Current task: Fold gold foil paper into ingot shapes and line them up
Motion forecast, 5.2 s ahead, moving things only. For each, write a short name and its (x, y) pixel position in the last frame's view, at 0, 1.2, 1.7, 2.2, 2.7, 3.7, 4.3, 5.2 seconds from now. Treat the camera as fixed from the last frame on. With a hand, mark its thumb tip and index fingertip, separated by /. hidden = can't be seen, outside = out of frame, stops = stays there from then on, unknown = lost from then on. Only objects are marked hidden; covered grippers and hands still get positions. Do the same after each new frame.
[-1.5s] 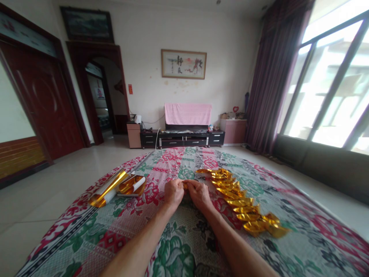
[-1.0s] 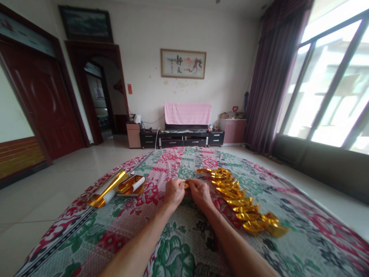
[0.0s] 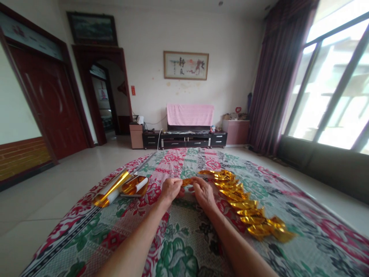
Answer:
folded gold foil ingot: (187, 182) (187, 183) (188, 186) (188, 184) (188, 181) (207, 173) (209, 173) (203, 172)
left hand: (181, 180)/(186, 184) (182, 185)/(186, 182) (184, 188)/(185, 186) (184, 186)/(185, 185) (184, 182)/(185, 183) (201, 172)/(204, 173) (202, 172)/(204, 172) (194, 173)/(197, 167)
right hand: (196, 182)/(189, 181) (196, 185)/(190, 182) (194, 189)/(190, 181) (195, 191)/(190, 181) (205, 181)/(201, 173) (228, 169)/(227, 162) (223, 171)/(221, 164) (209, 178)/(205, 172)

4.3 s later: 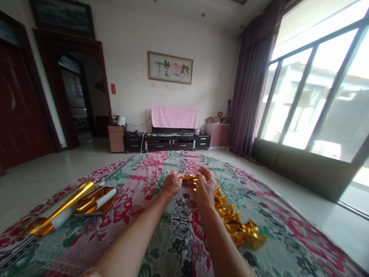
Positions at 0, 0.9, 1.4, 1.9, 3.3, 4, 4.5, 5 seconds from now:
white-backed gold foil sheet: (101, 199) (101, 199) (101, 199) hidden hidden (112, 189) (133, 176) (157, 198)
left hand: (181, 178)/(184, 177) (173, 179)/(177, 172) (135, 183)/(138, 180) unknown
right hand: (200, 175)/(199, 169) (187, 184)/(183, 178) (174, 196)/(168, 191) (160, 205)/(152, 203) (159, 205)/(151, 205) (159, 205)/(152, 203) (163, 200)/(155, 196) (168, 199)/(162, 190)

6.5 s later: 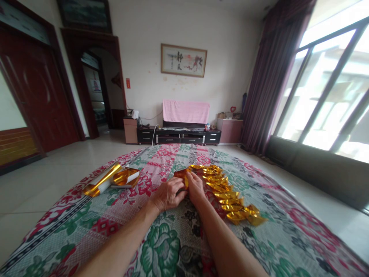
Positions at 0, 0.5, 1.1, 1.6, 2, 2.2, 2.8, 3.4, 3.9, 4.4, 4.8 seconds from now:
white-backed gold foil sheet: (182, 178) (182, 179) (180, 182) (174, 178) (174, 178) (174, 178) (175, 177) (176, 177) (176, 176) (170, 170) (181, 175)
left hand: (185, 192)/(186, 189) (185, 194)/(185, 190) (174, 180)/(178, 175) (172, 178)/(172, 170) (171, 177)/(171, 169) (172, 178)/(172, 169) (173, 181)/(174, 167) (173, 180)/(172, 166) (173, 175)/(171, 169) (170, 170)/(170, 170) (179, 184)/(182, 185)
right hand: (187, 172)/(185, 175) (187, 172)/(185, 176) (185, 173)/(182, 174) (181, 177)/(184, 168) (179, 183)/(177, 173) (178, 184)/(177, 172) (180, 184)/(178, 170) (181, 181)/(180, 170) (183, 180)/(179, 171) (185, 173)/(187, 168) (190, 172)/(187, 168)

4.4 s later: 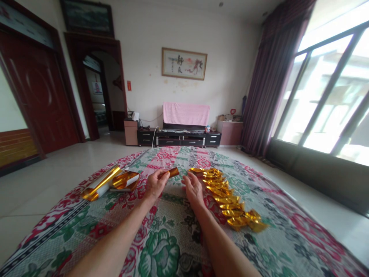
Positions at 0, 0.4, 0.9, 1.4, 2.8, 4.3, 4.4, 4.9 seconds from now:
white-backed gold foil sheet: (170, 174) (181, 179) (179, 180) (176, 181) (176, 185) stops
left hand: (170, 174)/(170, 174) (179, 189)/(182, 189) (178, 183)/(178, 178) (175, 181)/(174, 172) (173, 179)/(174, 178) stops
right hand: (185, 177)/(187, 172) (190, 175)/(187, 171) (186, 178)/(184, 174) (182, 179)/(182, 172) (181, 179)/(179, 180) (183, 176)/(181, 177) stops

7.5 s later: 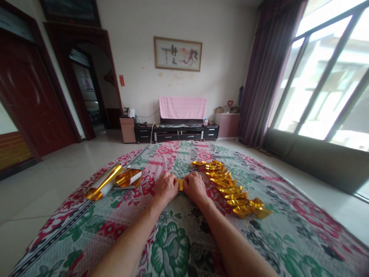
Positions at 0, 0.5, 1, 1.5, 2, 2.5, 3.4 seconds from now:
left hand: (177, 182)/(175, 182) (178, 186)/(175, 182) (177, 188)/(176, 182) (172, 188)/(176, 183) (170, 188)/(176, 186) (180, 186)/(176, 184) (171, 188)/(175, 184)
right hand: (186, 181)/(185, 182) (184, 186)/(185, 183) (185, 187)/(185, 183) stops

